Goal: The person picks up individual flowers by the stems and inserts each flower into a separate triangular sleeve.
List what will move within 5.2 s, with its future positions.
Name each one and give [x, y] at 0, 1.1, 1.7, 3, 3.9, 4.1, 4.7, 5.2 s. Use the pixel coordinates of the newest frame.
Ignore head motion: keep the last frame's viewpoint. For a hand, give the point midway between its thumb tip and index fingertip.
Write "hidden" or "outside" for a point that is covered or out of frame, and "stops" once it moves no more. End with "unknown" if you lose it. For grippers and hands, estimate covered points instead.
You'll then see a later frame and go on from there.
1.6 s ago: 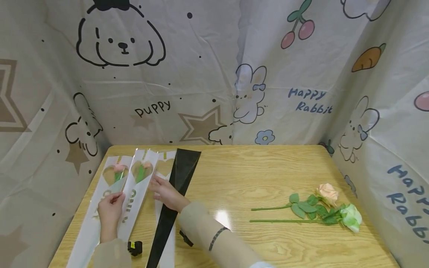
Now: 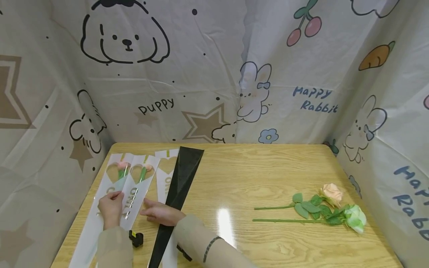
black triangular sleeve: [177, 194] [181, 191] [183, 189] [197, 192] [209, 199] [208, 202] [208, 207] [208, 207]
left hand: [121, 191] [172, 180] [177, 185] [200, 190] [214, 201] [225, 195] [231, 180] [231, 181]
right hand: [137, 201] [186, 181] [189, 179] [209, 182] [246, 180] [243, 182] [236, 188] [241, 186]

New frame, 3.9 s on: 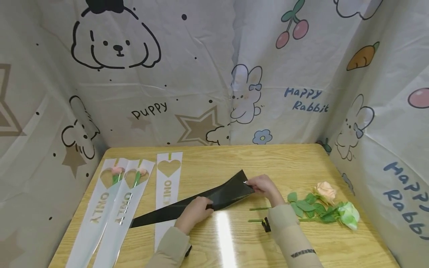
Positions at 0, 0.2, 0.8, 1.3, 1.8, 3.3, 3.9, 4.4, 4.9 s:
black triangular sleeve: [201, 200] [200, 202] [198, 207] [198, 208] [196, 208] stops
left hand: [209, 203] [220, 197] [226, 181] [226, 182] [223, 182] [225, 187] stops
right hand: [241, 181] [238, 183] [231, 189] [236, 187] [239, 187] [271, 194] [276, 204] [277, 203] [278, 202]

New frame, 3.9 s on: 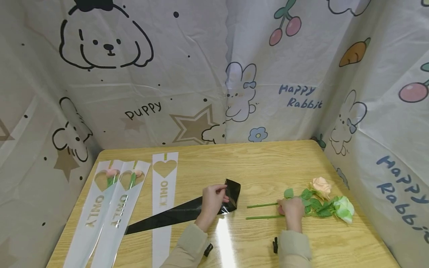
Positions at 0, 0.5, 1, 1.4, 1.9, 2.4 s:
peach rose: [302, 199] [301, 198] [299, 195] [300, 187] [303, 167] [292, 156]
right hand: [272, 201] [274, 200] [275, 198] [274, 189] [270, 173] [255, 167]

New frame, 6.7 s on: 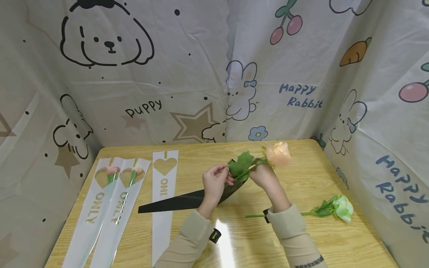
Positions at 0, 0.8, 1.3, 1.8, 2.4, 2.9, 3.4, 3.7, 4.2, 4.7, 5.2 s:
black triangular sleeve: [198, 199] [218, 195] [223, 183] [222, 190] [221, 187] [221, 185] [219, 186] [219, 187] [218, 184] [220, 181] [220, 180]
peach rose: [253, 167] [258, 145] [255, 141] [249, 152] [248, 153] [248, 154] [247, 155] [245, 155] [247, 159] [246, 157] [244, 157]
left hand: [224, 166] [224, 156] [223, 147] [221, 149] [220, 151] [219, 152] [220, 150] [220, 150] [221, 150] [224, 150] [227, 150]
right hand: [242, 167] [249, 159] [250, 141] [245, 143] [248, 150] [249, 150] unknown

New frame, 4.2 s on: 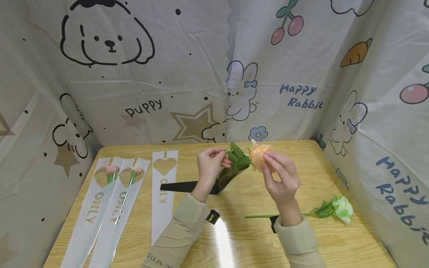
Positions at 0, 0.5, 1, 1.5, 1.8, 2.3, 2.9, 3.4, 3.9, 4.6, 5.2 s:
black triangular sleeve: [219, 184] [220, 181] [220, 180] [201, 184] [201, 183] [203, 180] [205, 176] [206, 174] [207, 173] [209, 172] [212, 172]
peach rose: [248, 159] [246, 158] [244, 158] [244, 157] [245, 157] [245, 159] [245, 163] [243, 168] [244, 168] [246, 170] [250, 170]
left hand: [221, 150] [224, 151] [227, 150] [230, 148] [232, 148] [235, 148] [240, 148] [241, 149] [241, 149] [243, 150] [248, 153]
right hand: [258, 158] [255, 153] [248, 155] [246, 156] [245, 157] [245, 158] [244, 159] [243, 160] [251, 161] [235, 181] [231, 182]

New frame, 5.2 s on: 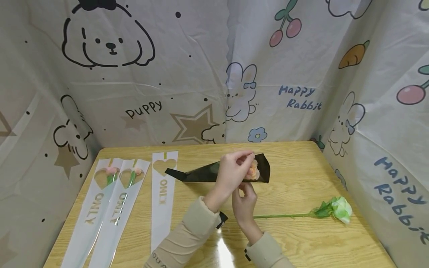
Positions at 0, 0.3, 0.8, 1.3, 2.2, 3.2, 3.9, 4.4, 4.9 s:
black triangular sleeve: [212, 173] [222, 175] [219, 175] [219, 174] [206, 176] [163, 192] [150, 195] [148, 197] [144, 200]
peach rose: [249, 170] [241, 171] [238, 171] [239, 163] [219, 155] [172, 168] [155, 177] [151, 178] [148, 182]
left hand: [247, 153] [235, 149] [225, 159] [223, 157] [200, 155] [156, 170] [140, 182] [136, 181] [133, 184]
right hand: [231, 182] [231, 183] [230, 184] [237, 175] [225, 160] [182, 168] [163, 178] [157, 183] [153, 188]

